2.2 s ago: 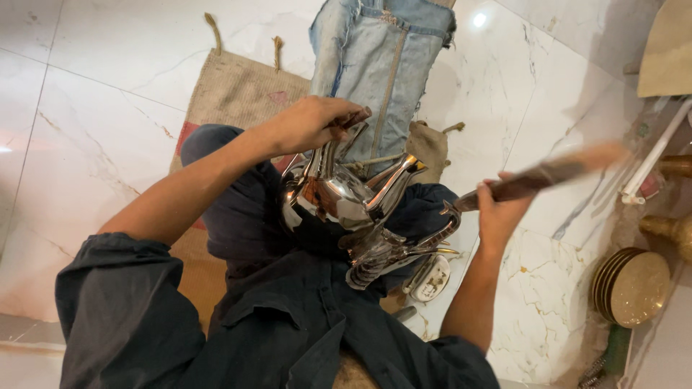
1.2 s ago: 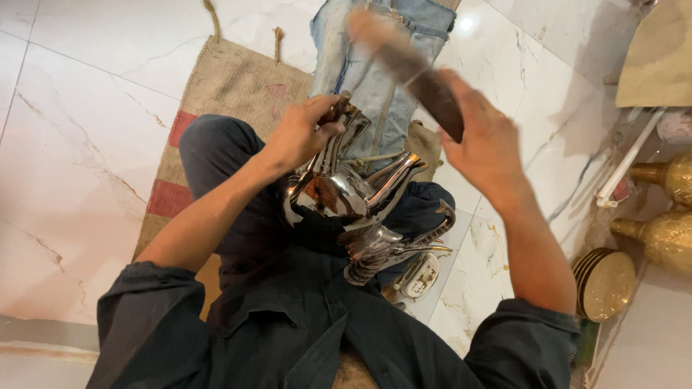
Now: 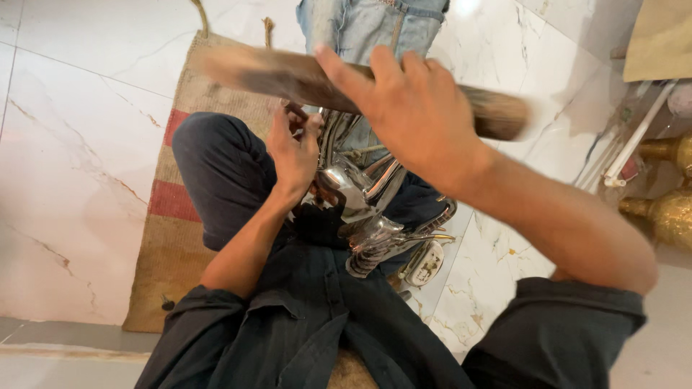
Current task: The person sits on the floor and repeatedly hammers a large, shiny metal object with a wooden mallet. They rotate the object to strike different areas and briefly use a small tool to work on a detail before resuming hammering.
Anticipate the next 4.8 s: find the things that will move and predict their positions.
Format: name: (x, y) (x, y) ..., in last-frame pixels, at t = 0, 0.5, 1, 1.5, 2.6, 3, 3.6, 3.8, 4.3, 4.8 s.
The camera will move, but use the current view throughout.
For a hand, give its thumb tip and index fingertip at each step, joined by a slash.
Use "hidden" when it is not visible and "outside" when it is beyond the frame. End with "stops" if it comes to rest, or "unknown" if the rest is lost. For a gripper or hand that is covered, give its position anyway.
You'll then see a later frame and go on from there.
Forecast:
long wooden mallet stick: (365, 93) (418, 80) (494, 149) (432, 78) (423, 105) (400, 68) (425, 72) (424, 86) (447, 102) (461, 147)
small metal chisel: (298, 113) (335, 99) (362, 104) (333, 89) (298, 106) (299, 103) (319, 92) (325, 86) (352, 93) (369, 103)
left hand: (317, 117)/(302, 110) (342, 117)/(341, 97) (349, 121)/(376, 96) (337, 109)/(338, 76) (316, 107)/(300, 96) (318, 106)/(302, 96) (334, 104)/(323, 90) (337, 104)/(330, 88) (352, 114)/(349, 98) (357, 118)/(376, 96)
right hand: (379, 89)/(325, 53) (427, 119)/(426, 57) (456, 167)/(511, 140) (429, 112)/(434, 60) (408, 83)/(368, 51) (387, 75)/(382, 15) (425, 86)/(422, 25) (431, 102)/(419, 40) (433, 131)/(445, 76) (432, 169)/(476, 132)

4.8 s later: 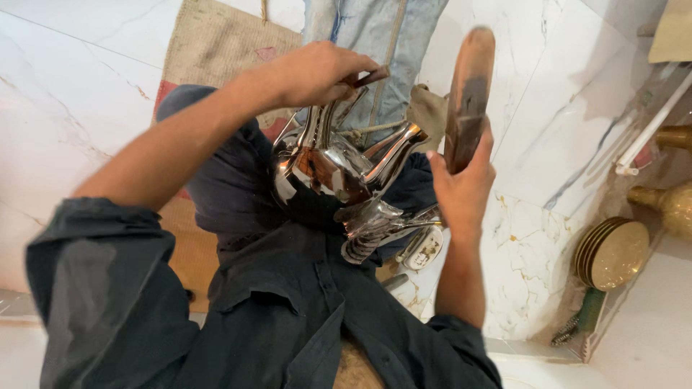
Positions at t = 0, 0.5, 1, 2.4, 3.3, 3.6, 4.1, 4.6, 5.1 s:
long wooden mallet stick: (465, 130) (438, 127) (433, 97) (430, 159) (492, 93) (466, 81) (450, 133) (456, 45) (455, 32)
small metal chisel: (368, 79) (364, 75) (311, 62) (379, 91) (354, 55) (363, 61) (375, 80) (345, 43) (308, 52)
left hand: (354, 95)/(375, 71) (350, 91)/(369, 70) (327, 71)/(312, 50) (358, 99)/(386, 82) (351, 77)/(359, 45) (356, 81)/(367, 53) (356, 93)/(385, 72) (346, 66)/(348, 36) (327, 62)/(312, 43)
right hand: (432, 153)/(482, 114) (426, 142)/(465, 96) (428, 118)/(424, 48) (417, 178)/(452, 143) (448, 119)/(511, 77) (441, 120)/(476, 60) (436, 144)/(486, 121) (445, 82)/(448, 9) (438, 65)/outside

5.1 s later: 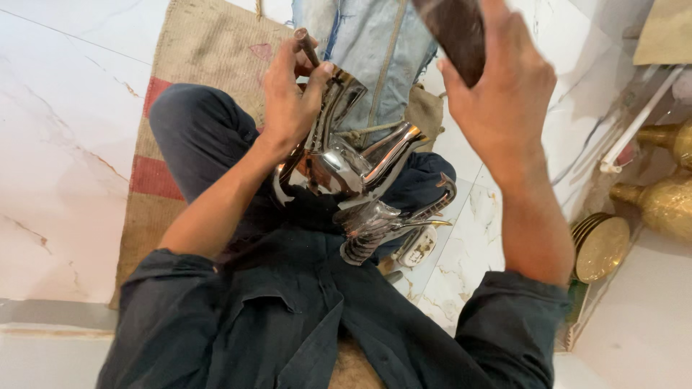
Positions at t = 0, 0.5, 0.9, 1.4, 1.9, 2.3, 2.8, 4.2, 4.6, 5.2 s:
long wooden mallet stick: (463, 38) (464, 99) (426, 206) (419, 254) (426, 259) (409, 265) (409, 259) (424, 262) (388, 266) (408, 260)
small metal chisel: (309, 52) (305, 53) (351, 99) (402, 202) (404, 206) (395, 213) (403, 209) (402, 209) (391, 218) (402, 210)
left hand: (328, 63)/(313, 43) (322, 57)/(316, 41) (375, 108)/(370, 95) (385, 203)/(406, 195) (390, 210)/(412, 205) (379, 211)/(388, 214) (387, 208)/(401, 208) (389, 208)/(404, 208) (374, 212)/(380, 218) (386, 209)/(403, 208)
right hand: (444, 69)/(482, 1) (468, 94)/(445, 54) (425, 221)/(442, 189) (395, 260)/(433, 244) (401, 259)/(435, 249) (382, 267)/(420, 259) (381, 266)/(422, 257) (397, 257)/(434, 252) (377, 261)/(402, 258) (385, 255)/(412, 248)

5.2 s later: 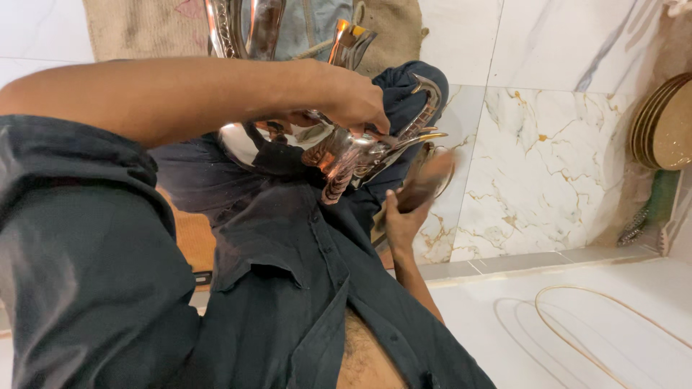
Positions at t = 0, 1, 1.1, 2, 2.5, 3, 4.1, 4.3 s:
long wooden mallet stick: (416, 192) (451, 146) (435, 171) (417, 189) (422, 192) (435, 137) (395, 74) (385, 64)
small metal chisel: (377, 135) (364, 115) (371, 124) (376, 134) (375, 134) (369, 105) (313, 94) (312, 100)
left hand: (357, 138)/(380, 133) (350, 125)/(374, 117) (350, 131)/(374, 122) (354, 137)/(382, 132) (354, 137)/(375, 136) (355, 120)/(374, 98) (328, 98)/(314, 87) (327, 97)/(306, 81)
right hand: (389, 193)/(419, 178) (429, 156)/(471, 134) (418, 170)/(457, 154) (387, 191)/(429, 181) (393, 188)/(433, 178) (426, 159)/(459, 122) (430, 71)/(367, 33) (409, 73)/(351, 22)

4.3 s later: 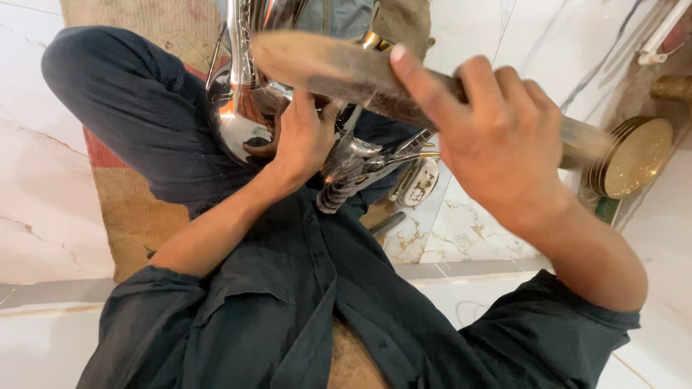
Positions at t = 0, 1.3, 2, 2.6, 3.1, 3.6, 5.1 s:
long wooden mallet stick: (428, 99) (471, 128) (464, 127) (453, 153) (450, 183) (459, 159) (491, 124)
small metal chisel: (322, 104) hidden (376, 103) (365, 95) (392, 130) (391, 113) (334, 103)
left hand: (338, 103)/(319, 83) (337, 118)/(330, 106) (373, 121)/(384, 99) (376, 103)/(375, 97) (370, 133)/(402, 122) (375, 122)/(404, 110) (347, 105)/(339, 87)
right hand: (446, 109)/(405, 54) (458, 108)/(426, 89) (454, 139)/(476, 109) (451, 170)/(483, 137) (419, 187)/(465, 177) (429, 170)/(474, 146) (477, 100)/(440, 66)

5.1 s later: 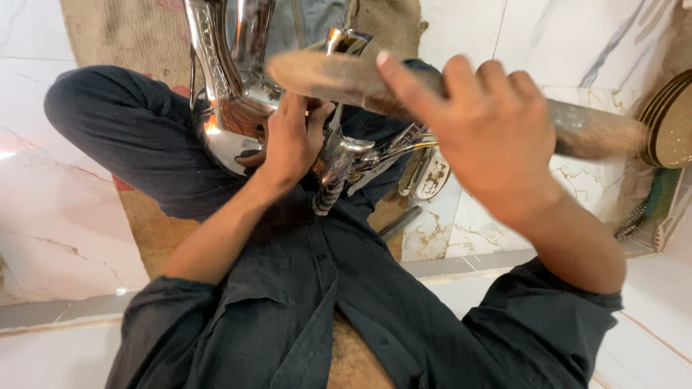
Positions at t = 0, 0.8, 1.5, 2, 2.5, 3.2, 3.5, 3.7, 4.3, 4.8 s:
long wooden mallet stick: (454, 106) (430, 150) (419, 164) (455, 102) (442, 111) (452, 94) (446, 93) (471, 99) (430, 144) (443, 185)
small metal chisel: (313, 105) (374, 90) (378, 115) (343, 88) (321, 98) (300, 93) (299, 103) (311, 96) (374, 104) (378, 123)
left hand: (327, 105)/(315, 88) (367, 111)/(378, 86) (358, 125)/(388, 109) (344, 107)/(351, 78) (329, 112)/(323, 94) (322, 99)/(304, 92) (323, 98)/(305, 87) (327, 98)/(317, 83) (355, 120)/(364, 102) (356, 129)/(386, 122)
right hand: (439, 82)/(384, 52) (411, 178)/(452, 141) (405, 175)/(445, 152) (443, 126)/(467, 74) (438, 108)/(406, 60) (446, 80)/(395, 42) (412, 85)/(379, 42) (433, 87)/(392, 36) (423, 167)/(451, 129) (407, 183)/(461, 175)

